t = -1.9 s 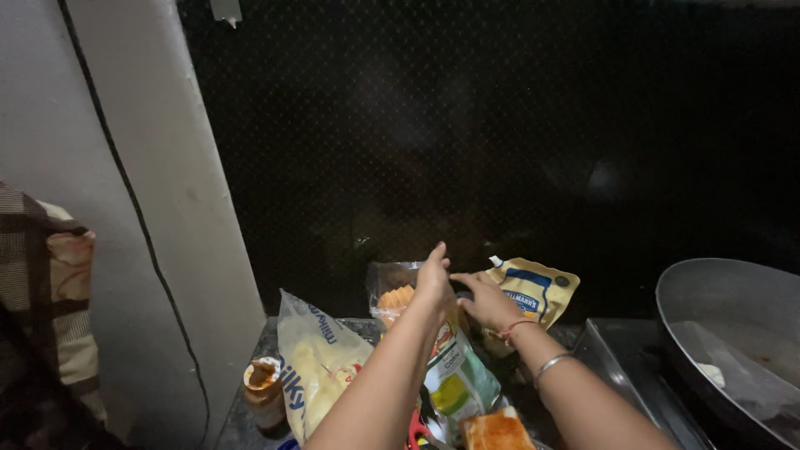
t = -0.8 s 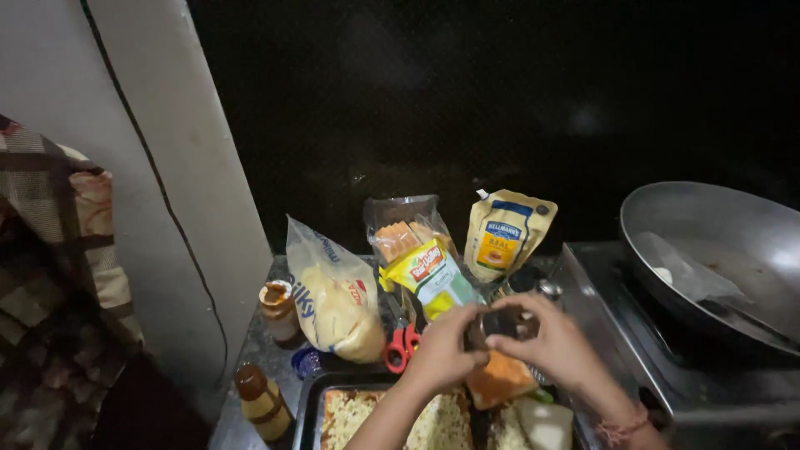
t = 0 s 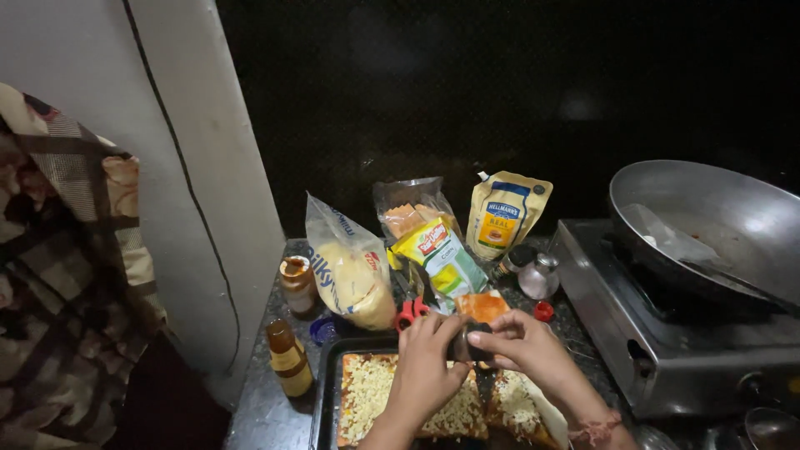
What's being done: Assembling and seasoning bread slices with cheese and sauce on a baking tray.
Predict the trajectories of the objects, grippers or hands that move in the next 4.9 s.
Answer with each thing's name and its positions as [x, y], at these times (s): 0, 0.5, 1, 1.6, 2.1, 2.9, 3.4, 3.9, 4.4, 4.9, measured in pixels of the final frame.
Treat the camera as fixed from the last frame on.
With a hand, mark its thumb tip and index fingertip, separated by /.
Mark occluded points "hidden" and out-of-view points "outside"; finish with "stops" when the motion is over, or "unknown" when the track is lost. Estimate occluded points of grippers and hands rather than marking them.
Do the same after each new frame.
spice shaker jar with black cap: [468, 342] [452, 346] [416, 352] [417, 361] [421, 370] [413, 373] stops
left hand: [467, 367]/[465, 320] [444, 368]/[445, 325] [425, 366]/[408, 331] [427, 376]/[407, 338] [428, 391]/[413, 345] [409, 400]/[407, 351] [408, 401]/[409, 352] [404, 401]/[408, 354] stops
right hand: [479, 336]/[488, 332] [458, 343]/[479, 331] [432, 357]/[453, 333] [427, 356]/[422, 327] [430, 356]/[412, 332] [419, 376]/[432, 354] [415, 375]/[420, 352] [415, 378]/[421, 356] [419, 380]/[423, 356] [430, 366]/[428, 355]

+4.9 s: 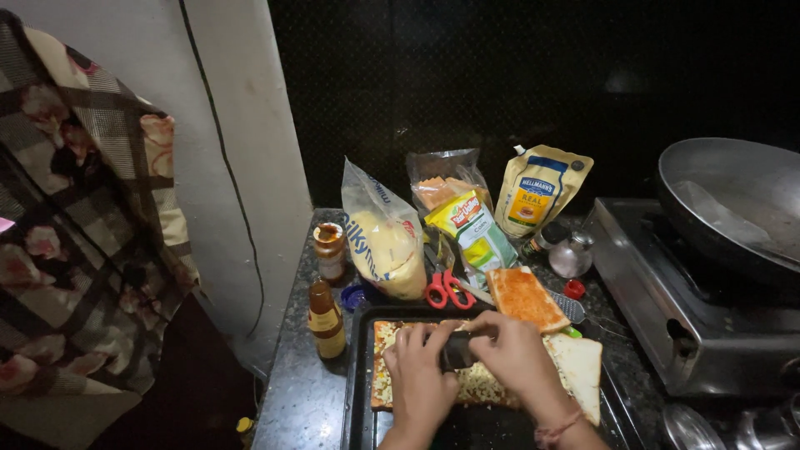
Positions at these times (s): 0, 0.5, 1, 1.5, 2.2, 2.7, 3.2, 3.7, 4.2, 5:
spice shaker jar with black cap: [456, 349] [454, 344] [487, 302] [444, 295] [422, 291] [406, 308] [442, 274] [458, 267] [453, 258] [558, 265]
left hand: [445, 372]/[455, 324] [446, 361]/[454, 324] [424, 331]/[412, 285] [365, 330]/[371, 310] [364, 329]/[376, 314] [364, 329]/[378, 315] [363, 328]/[378, 315] [365, 329]/[379, 316] [370, 326]/[384, 314] [378, 331]/[386, 310]
right hand: [477, 338]/[474, 328] [478, 335]/[471, 314] [468, 317]/[509, 269] [417, 332]/[453, 256] [400, 325]/[426, 253] [401, 346]/[393, 277] [418, 306]/[453, 240] [432, 291]/[481, 232] [426, 283]/[475, 222] [524, 286]/[581, 238]

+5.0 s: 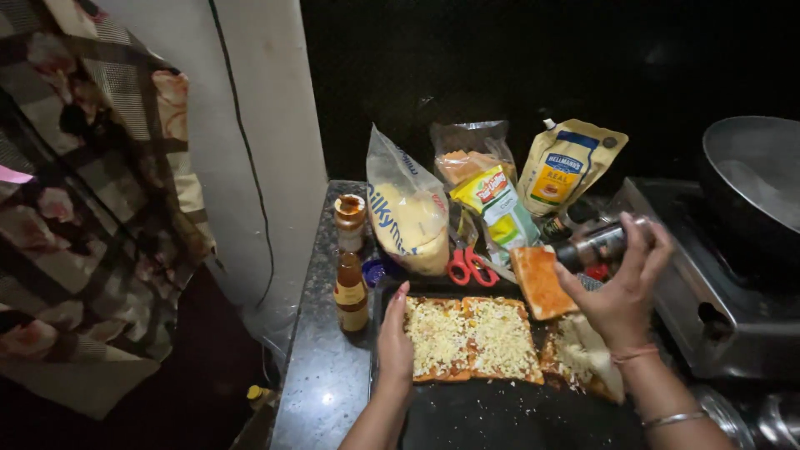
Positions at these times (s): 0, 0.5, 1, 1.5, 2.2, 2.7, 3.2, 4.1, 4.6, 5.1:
spice shaker jar with black cap: [598, 246] [574, 266] [542, 292] [513, 302] [557, 261] [521, 300] [617, 271] [628, 335] [558, 293] [594, 230]
left hand: [399, 308]/[407, 287] [401, 321]/[408, 285] [400, 300]/[409, 286] [403, 301]/[411, 285] [399, 299]/[410, 285] [399, 299]/[410, 285] [399, 301]/[410, 286] [424, 301]/[427, 280] [539, 328]/[533, 269] [542, 263]/[542, 201]
right hand: [558, 267]/[626, 218] [539, 294]/[587, 240] [514, 333]/[537, 276] [496, 338]/[503, 281] [520, 285]/[568, 241] [502, 329]/[516, 285] [568, 289]/[633, 251] [597, 369]/[634, 310] [577, 287]/[571, 270] [610, 219]/[579, 215]

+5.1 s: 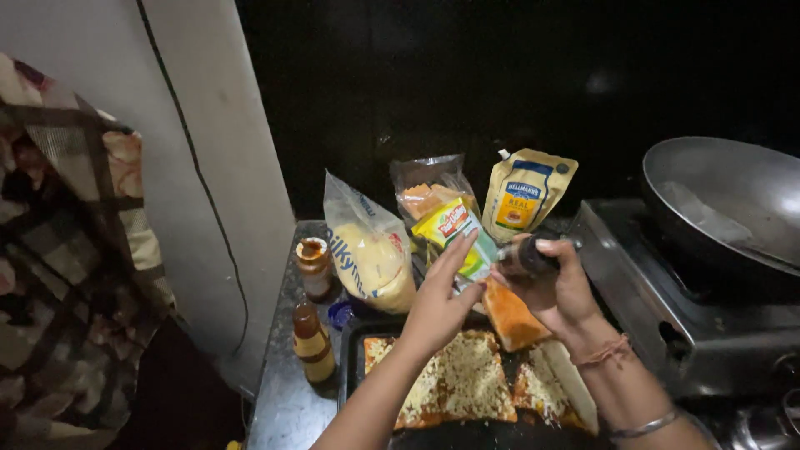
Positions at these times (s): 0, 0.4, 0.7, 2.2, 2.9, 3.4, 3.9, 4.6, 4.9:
spice shaker jar with black cap: [530, 255] [514, 244] [524, 249] [566, 274] [561, 270] stops
bread slice spread with red sauce: [512, 315] [512, 315] [512, 315] [525, 306] [532, 293] [471, 297] [409, 325] [394, 372] [396, 374]
left hand: [482, 292]/[476, 233] [490, 281]/[500, 219] [476, 247]/[464, 217] [504, 286]/[494, 291] [516, 274]/[515, 274] [449, 284]/[451, 280] [371, 353]/[379, 330] [362, 404]/[357, 375] [359, 410]/[350, 383]
right hand: [541, 244]/[516, 242] [520, 226]/[503, 230] [536, 215]/[516, 232] [578, 249]/[568, 258] [562, 269]/[564, 272] [507, 288]/[485, 291] [448, 328]/[441, 318] [424, 373]/[421, 348] [422, 377]/[424, 351]

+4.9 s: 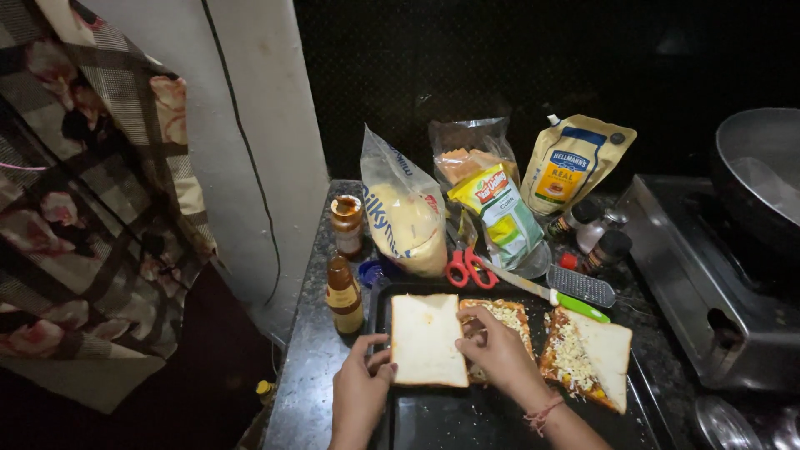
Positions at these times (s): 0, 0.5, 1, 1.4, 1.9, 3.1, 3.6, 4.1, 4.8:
bread slice topped with grated cheese: [502, 335] [502, 335] [502, 335] [502, 335] [502, 335] [502, 335] [520, 346] [541, 343] [589, 310]
left hand: [391, 368]/[384, 341] [380, 325]/[388, 314] [376, 322]/[391, 309] [377, 320]/[391, 307] [409, 297]/[410, 283] [438, 301]/[443, 289] [497, 286]/[495, 282] [503, 292]/[494, 298] [500, 273]/[489, 284]
right hand: [456, 344]/[460, 318] [411, 356]/[415, 314] [407, 355]/[411, 312] [409, 350]/[415, 306] [475, 398]/[460, 292] [517, 354]/[511, 265] [540, 410]/[525, 302] [542, 398]/[542, 301] [561, 394]/[555, 303]

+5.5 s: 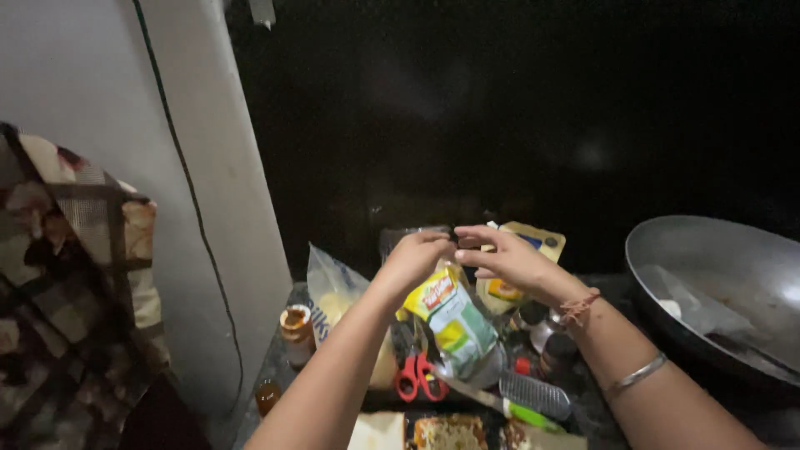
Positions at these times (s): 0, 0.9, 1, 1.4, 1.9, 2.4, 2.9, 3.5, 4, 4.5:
plain white bread slice: hidden hidden hidden hidden hidden [418, 266] [422, 380] [208, 402] [192, 382] [263, 354]
sauce bottle with yellow label: [268, 397] [268, 397] [268, 397] [268, 397] [268, 397] [268, 397] [268, 397] hidden hidden [478, 327]
left hand: [446, 247]/[452, 246] [403, 247]/[394, 249] [401, 246]/[393, 248] [409, 233]/[396, 238] [406, 222]/[398, 228] [371, 266]/[425, 258] [379, 361]/[421, 342] [107, 405]/[196, 346] [101, 379]/[174, 330] [189, 342]/[251, 300]
right hand: [459, 257]/[454, 234] [429, 236]/[431, 235] [419, 235]/[423, 236] [421, 256]/[423, 245] [414, 229]/[422, 230] [441, 300]/[438, 282] [422, 408]/[419, 357] [261, 445]/[260, 410] [255, 412]/[260, 379] [461, 342]/[454, 344]

